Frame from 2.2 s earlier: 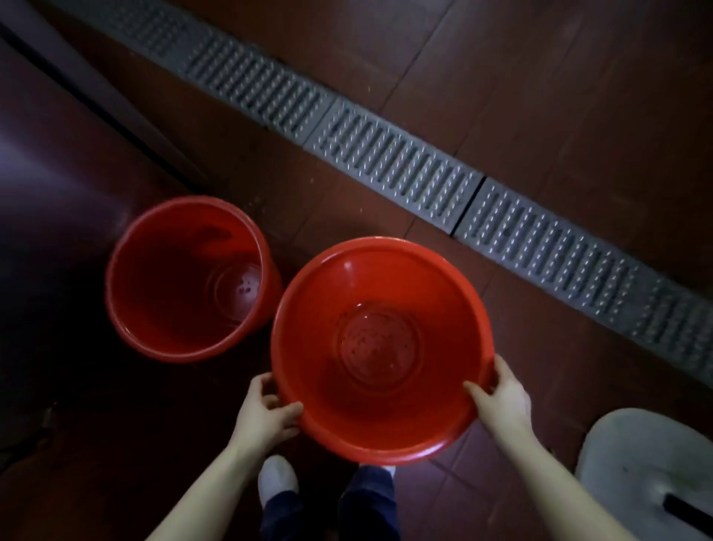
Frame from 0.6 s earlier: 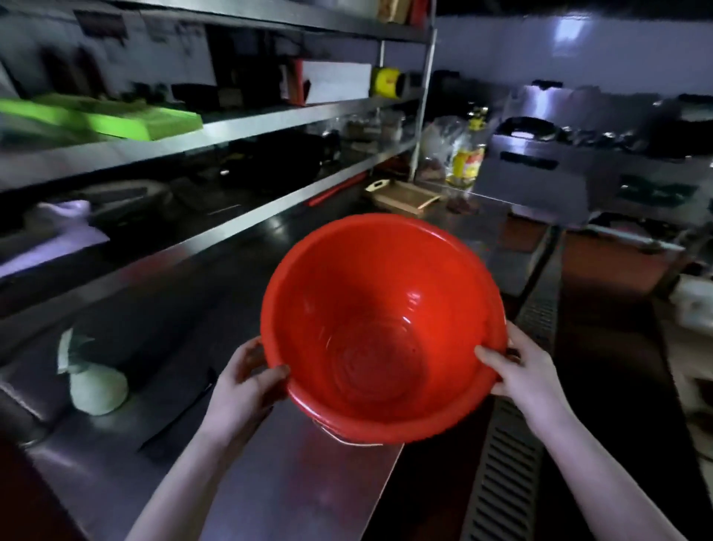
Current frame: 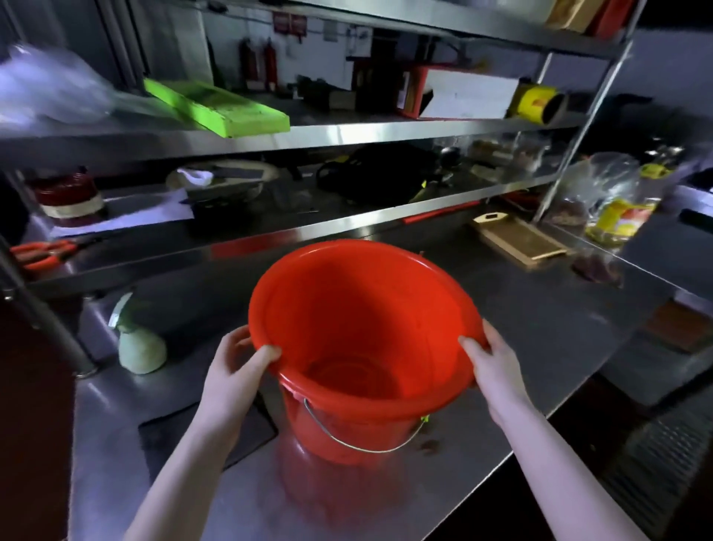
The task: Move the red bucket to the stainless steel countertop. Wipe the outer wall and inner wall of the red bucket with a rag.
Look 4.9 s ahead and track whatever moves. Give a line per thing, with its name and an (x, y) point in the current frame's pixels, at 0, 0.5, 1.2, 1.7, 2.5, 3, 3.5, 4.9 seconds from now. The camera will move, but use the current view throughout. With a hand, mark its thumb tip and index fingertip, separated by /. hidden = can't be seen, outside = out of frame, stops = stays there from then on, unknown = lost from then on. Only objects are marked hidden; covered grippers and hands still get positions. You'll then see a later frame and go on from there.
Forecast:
red plastic bucket: (365, 348) (335, 349) (333, 338) (333, 338) (333, 338) (336, 342) (333, 341) (254, 355)
dark gray rag: (200, 435) (200, 435) (213, 428) (195, 445) (392, 386) (411, 379) (403, 393) (356, 330)
left hand: (277, 348)/(264, 327) (274, 375)/(237, 379) (163, 512)/(152, 485) (125, 465)/(136, 460) (324, 407)/(316, 368) (327, 403)/(315, 391) (327, 401)/(315, 391) (269, 431)/(243, 415)
right hand: (461, 336)/(474, 314) (409, 295)/(415, 273) (195, 475)/(183, 456) (175, 442)/(167, 439) (350, 376)/(352, 365) (358, 376)/(381, 395) (342, 380)/(358, 401) (340, 326)/(345, 338)

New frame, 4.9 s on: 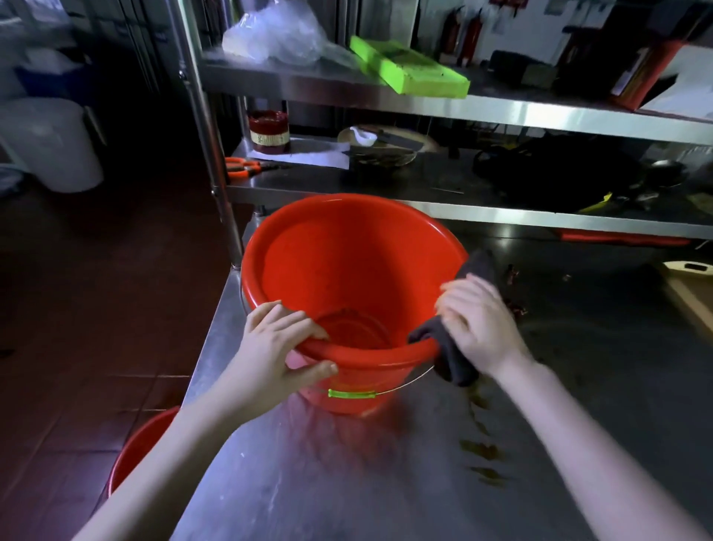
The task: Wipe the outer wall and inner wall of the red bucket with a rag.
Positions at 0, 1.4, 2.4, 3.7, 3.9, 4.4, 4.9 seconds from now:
red plastic bucket: (354, 301) (328, 313) (325, 302) (305, 311) (304, 310) (306, 311) (302, 316)
dark gray rag: (457, 323) (434, 317) (423, 332) (407, 324) (405, 315) (410, 313) (409, 341)
left hand: (343, 361)/(328, 340) (254, 373)/(271, 338) (319, 374)/(296, 354) (300, 381)/(289, 369) (293, 388)/(285, 368) (297, 384)/(288, 367) (272, 401)/(272, 381)
right hand: (442, 305)/(443, 321) (430, 299)/(427, 314) (386, 318)/(393, 334) (393, 309)/(398, 320) (404, 291)/(404, 311) (403, 296)/(407, 312) (376, 334)/(386, 349)

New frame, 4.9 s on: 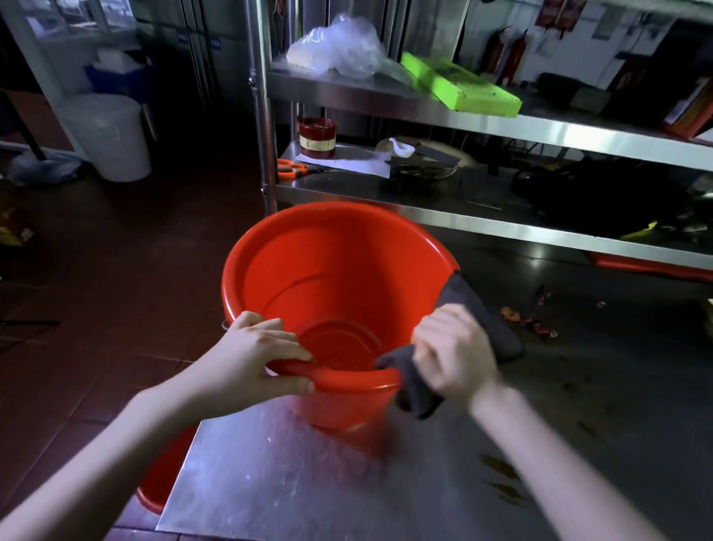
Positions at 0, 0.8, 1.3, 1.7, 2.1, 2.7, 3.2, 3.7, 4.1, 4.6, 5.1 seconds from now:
dark gray rag: (448, 344) (435, 321) (443, 322) (422, 370) (435, 328) (441, 319) (452, 318) (439, 361) (428, 355) (448, 344) (445, 336)
left hand: (319, 383)/(316, 366) (339, 369)/(315, 354) (344, 371)/(322, 355) (338, 384)/(320, 364) (284, 353)/(289, 346) (333, 361)/(317, 345) (324, 372)/(314, 352) (319, 386)/(309, 365) (331, 413)/(324, 371) (295, 391)/(317, 364) (252, 371)/(303, 351)
right hand: (416, 334)/(424, 350) (444, 288)/(435, 302) (432, 305)/(433, 320) (364, 353)/(367, 375) (433, 305)/(432, 322) (446, 296)/(439, 314) (445, 309)/(444, 323) (384, 350)/(392, 370) (394, 337)/(395, 358) (426, 327)/(426, 344) (444, 315)/(444, 333)

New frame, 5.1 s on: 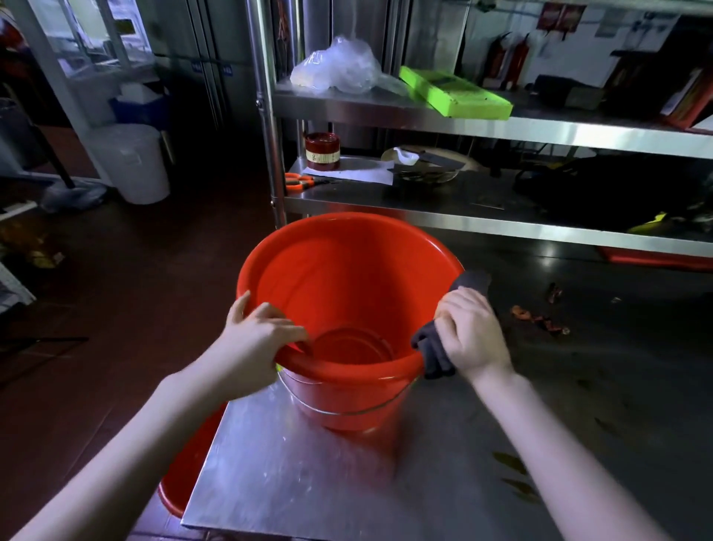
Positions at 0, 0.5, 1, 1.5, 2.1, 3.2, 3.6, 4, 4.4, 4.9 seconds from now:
red plastic bucket: (350, 319) (353, 314) (355, 317) (365, 316) (399, 337) (341, 350) (324, 353) (330, 341) (332, 342) (341, 341)
dark gray rag: (446, 329) (449, 322) (456, 326) (446, 353) (436, 448) (328, 420) (356, 334) (346, 347) (329, 405) (353, 407)
left hand: (264, 365)/(311, 347) (285, 363)/(316, 344) (273, 364)/(315, 354) (284, 299)/(287, 267) (275, 384)/(280, 330) (298, 437)/(259, 407) (299, 431)/(267, 402) (299, 432)/(265, 399) (298, 433)/(269, 400) (302, 431)/(283, 398)
right hand: (443, 309)/(444, 326) (451, 302)/(449, 316) (451, 309)/(447, 320) (398, 363)/(405, 352) (420, 369)/(424, 394) (313, 437)/(307, 406) (338, 339)/(342, 326) (327, 355)/(331, 337) (320, 417)/(311, 392) (344, 429)/(333, 403)

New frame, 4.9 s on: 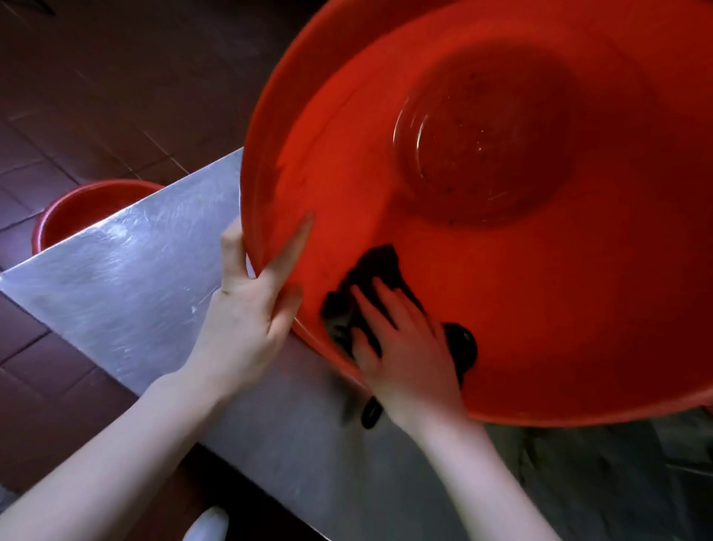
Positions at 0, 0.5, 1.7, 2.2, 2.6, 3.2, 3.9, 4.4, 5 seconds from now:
red plastic bucket: (490, 195) (512, 221) (484, 224) (476, 220) (503, 211) (480, 203) (473, 192) (476, 189) (511, 190)
dark gray rag: (384, 312) (427, 234) (406, 224) (405, 204) (443, 270) (362, 276) (387, 278) (397, 300) (426, 297)
left hand: (299, 290)/(317, 215) (345, 307)/(343, 239) (328, 304)/(335, 227) (329, 302)/(334, 226) (323, 303)/(342, 228) (312, 304)/(308, 223) (310, 302)/(299, 209) (309, 301)/(300, 213) (308, 301)/(304, 219)
right hand: (356, 332)/(354, 287) (414, 223)/(421, 207) (384, 205)/(390, 186) (387, 187)/(395, 171) (411, 260)/(415, 236) (340, 288)/(340, 246) (364, 280)/(363, 240) (372, 310)/(364, 269) (395, 309)/(390, 276)

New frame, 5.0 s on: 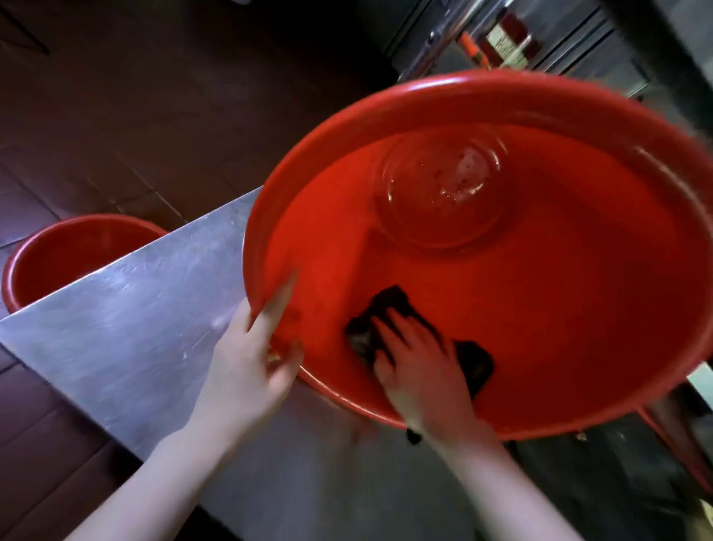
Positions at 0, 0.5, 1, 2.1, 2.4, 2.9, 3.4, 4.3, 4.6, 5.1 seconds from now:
red plastic bucket: (479, 251) (483, 261) (547, 239) (543, 267) (544, 265) (508, 298) (487, 292) (502, 310) (471, 284) (487, 283)
dark gray rag: (407, 340) (396, 267) (379, 312) (389, 358) (425, 299) (375, 311) (386, 259) (394, 390) (393, 287) (356, 362)
left hand: (296, 345)/(298, 271) (304, 335)/(294, 267) (353, 302)/(374, 241) (328, 300)/(375, 227) (325, 246)/(387, 174) (311, 362)/(336, 294) (310, 379)/(326, 308) (312, 388)/(330, 316) (266, 328)/(286, 292) (318, 396)/(330, 323)
right hand: (378, 352)/(372, 319) (379, 255)/(386, 240) (355, 331)/(351, 276) (369, 388)/(356, 335) (408, 287)/(404, 273) (355, 313)/(364, 278) (373, 248)/(385, 231) (375, 414)/(362, 363) (373, 275)/(377, 256) (331, 384)/(328, 331)

